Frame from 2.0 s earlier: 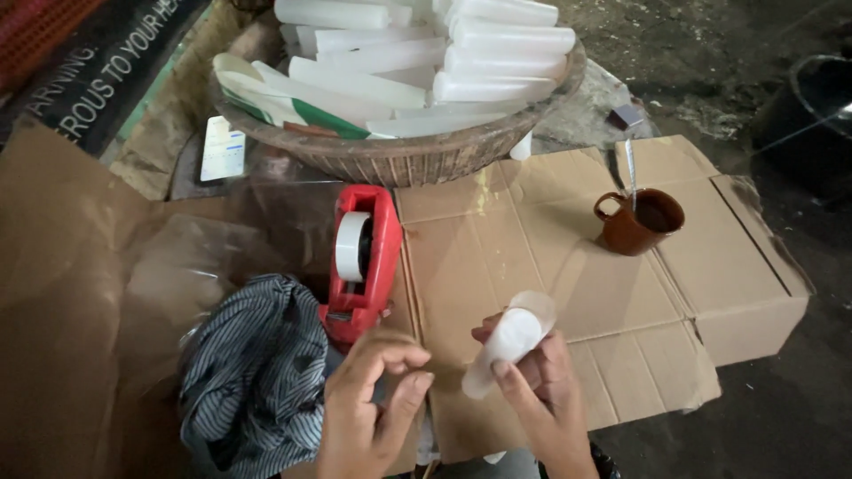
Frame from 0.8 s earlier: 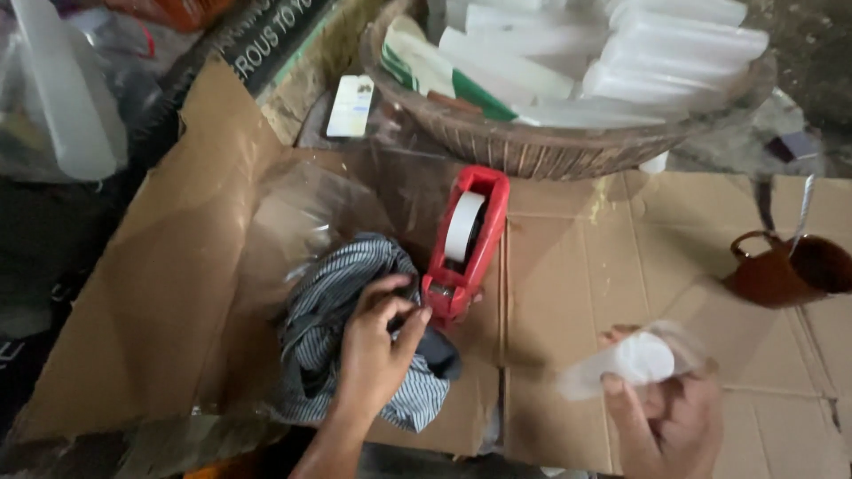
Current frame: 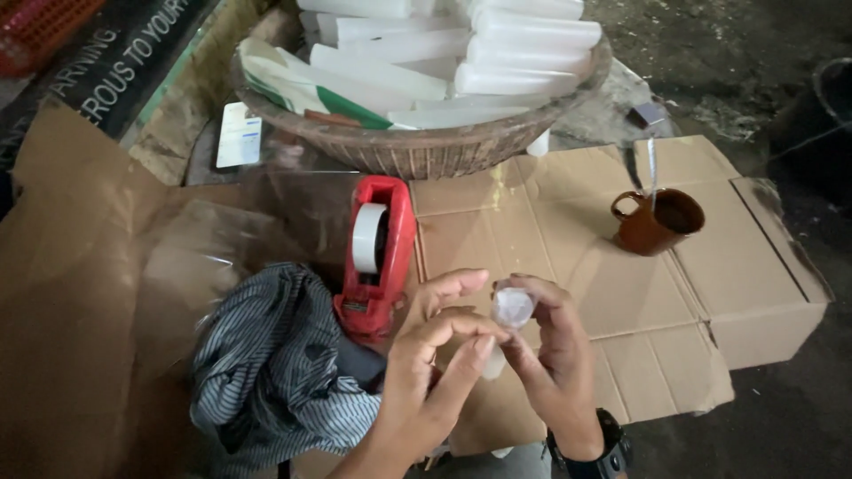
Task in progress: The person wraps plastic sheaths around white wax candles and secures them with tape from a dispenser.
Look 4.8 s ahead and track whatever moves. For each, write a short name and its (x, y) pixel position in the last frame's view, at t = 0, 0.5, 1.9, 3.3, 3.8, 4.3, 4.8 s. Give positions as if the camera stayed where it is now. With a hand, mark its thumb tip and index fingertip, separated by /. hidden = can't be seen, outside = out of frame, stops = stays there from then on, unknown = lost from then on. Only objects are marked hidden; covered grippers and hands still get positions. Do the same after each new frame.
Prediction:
white wax candle in clear plastic sheath: (506, 323) (509, 323) (513, 337) (520, 379) (515, 362) (512, 352) (511, 349)
left hand: (485, 339)/(506, 334) (492, 318)/(510, 312) (392, 281)/(392, 247) (524, 339)/(510, 349) (525, 372)/(525, 340) (523, 401)/(499, 311) (360, 278)/(346, 291)
right hand: (503, 332)/(517, 284) (509, 329)/(512, 286) (514, 340)/(510, 302) (507, 404)/(526, 346) (510, 374)/(519, 344) (492, 366)/(506, 328) (492, 350)/(512, 326)

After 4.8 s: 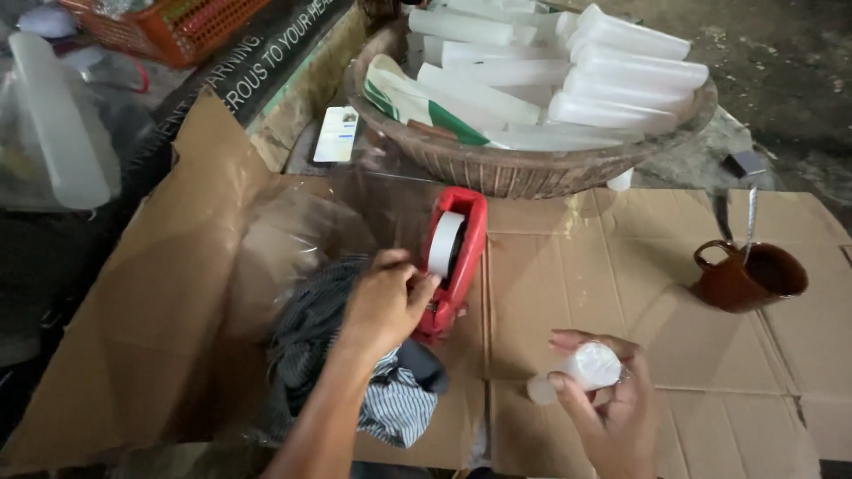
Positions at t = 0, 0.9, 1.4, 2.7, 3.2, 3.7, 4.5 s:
white wax candle in clear plastic sheath: (578, 373) (575, 345) (566, 340) (606, 376) (611, 390) (600, 402) (599, 404)
left hand: (434, 279)/(417, 289) (396, 310)/(399, 313) (565, 341)/(578, 336) (604, 360)/(600, 366) (619, 366)/(607, 375) (612, 364)/(592, 374) (568, 367)/(586, 344)
right hand: (558, 370)/(581, 350) (563, 353)/(608, 316) (567, 345)/(571, 308) (585, 383)/(589, 373) (591, 402)/(595, 385) (595, 416)/(603, 393) (590, 421)/(605, 378)

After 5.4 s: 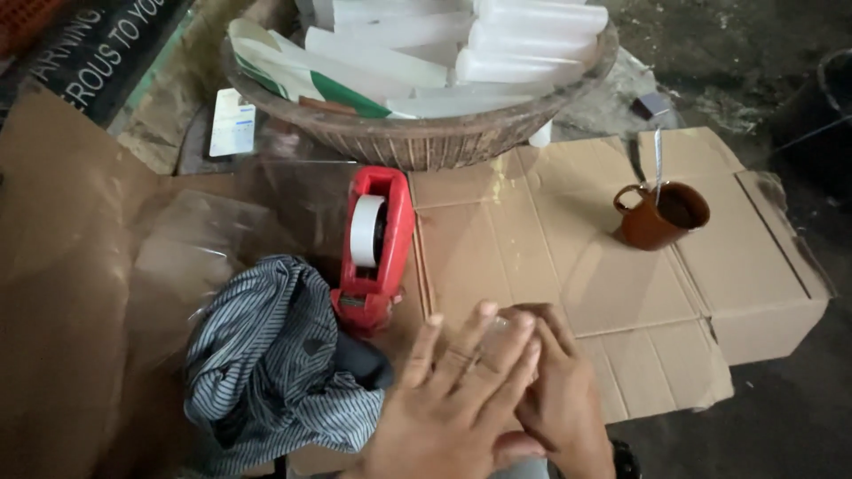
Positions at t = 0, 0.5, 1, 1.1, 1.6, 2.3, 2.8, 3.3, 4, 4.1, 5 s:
white wax candle in clear plastic sheath: (558, 359) (572, 352) (514, 375) (509, 379) (538, 370) (522, 361) (519, 336) (519, 332) (525, 338) (526, 339) (529, 360)
left hand: (558, 453)/(539, 342) (476, 393)/(468, 345) (509, 402)/(496, 359) (527, 408)/(520, 362) (364, 305)/(370, 292) (352, 273)/(339, 276) (342, 323)/(338, 325) (369, 346)/(370, 348) (531, 316)/(534, 314) (532, 313)/(532, 313) (520, 344)/(516, 267)
right hand: (503, 353)/(497, 316) (669, 369)/(638, 331) (553, 376)/(535, 361) (524, 403)/(526, 356) (510, 390)/(509, 343) (520, 368)/(532, 304) (538, 342)/(539, 290) (540, 333)/(529, 283) (556, 321)/(529, 277) (558, 322)/(530, 278) (539, 349)/(525, 295)

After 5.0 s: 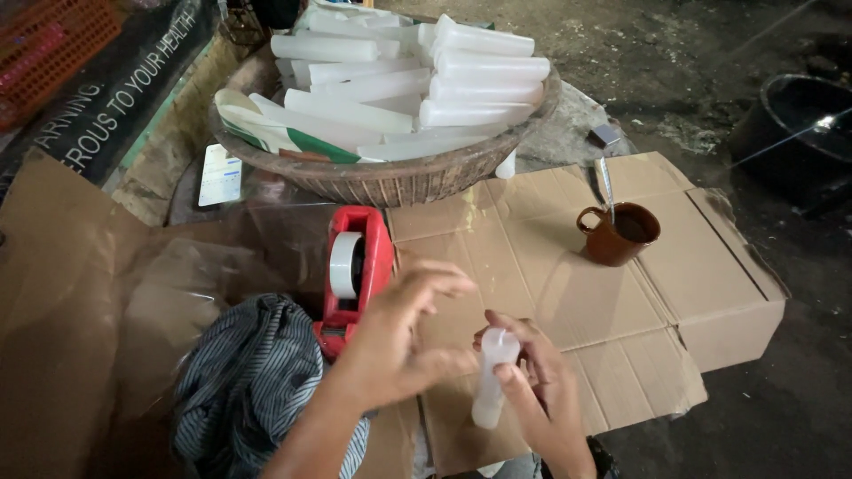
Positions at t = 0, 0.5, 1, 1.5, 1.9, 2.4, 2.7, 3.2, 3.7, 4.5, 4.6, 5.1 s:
white wax candle in clear plastic sheath: (494, 377) (496, 385) (492, 410) (498, 402) (513, 389) (521, 391) (528, 387) (518, 378) (522, 372) (511, 354) (508, 351) (500, 350)
left hand: (476, 359)/(472, 291) (498, 344)/(488, 354) (503, 370)/(483, 378) (479, 355)/(486, 357) (520, 438)/(500, 360) (558, 460)/(509, 345) (507, 461)/(497, 389) (313, 304)/(302, 314) (323, 310)/(326, 312) (291, 350)/(301, 336) (286, 349)/(296, 352) (493, 341)/(512, 341)
right hand: (500, 364)/(488, 317) (500, 406)/(506, 364) (488, 429)/(499, 378) (497, 420)/(493, 369) (506, 411)/(535, 360) (515, 401)/(514, 369) (510, 398)/(537, 366) (520, 381)/(554, 350) (528, 378)/(560, 351) (522, 368)/(541, 335) (519, 357)/(533, 325) (496, 366)/(513, 308)

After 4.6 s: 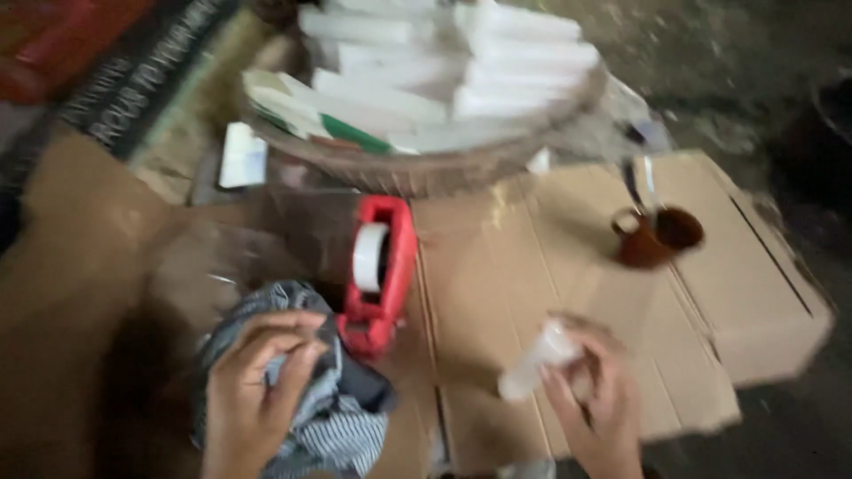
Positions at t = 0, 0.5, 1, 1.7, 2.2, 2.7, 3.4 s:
white wax candle in clear plastic sheath: (538, 361) (534, 363) (543, 362) (542, 393) (554, 381) (552, 414) (580, 421)
left hand: (308, 346)/(317, 349) (532, 358)/(550, 356) (541, 355)/(555, 347) (542, 348)/(549, 334) (566, 367)/(561, 370) (572, 374)/(542, 382) (534, 393)/(559, 373)
right hand: (550, 368)/(566, 336) (526, 376)/(547, 316) (536, 368)/(548, 319) (548, 361)/(542, 347) (541, 391)/(548, 347) (547, 437)/(559, 394) (579, 442)/(571, 390)

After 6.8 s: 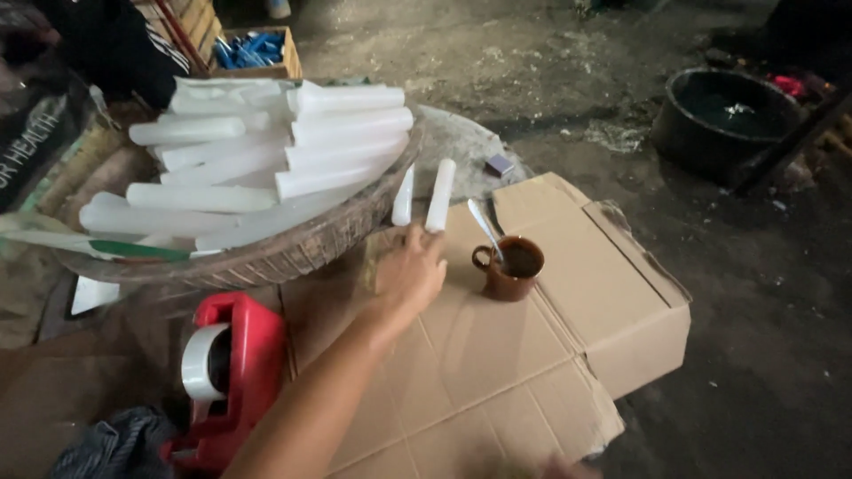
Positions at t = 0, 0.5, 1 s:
white wax candle in clear plastic sheath: (441, 196) (426, 184) (431, 190)
left hand: (443, 264)/(439, 237) (422, 227)/(423, 205) (437, 329)/(433, 290)

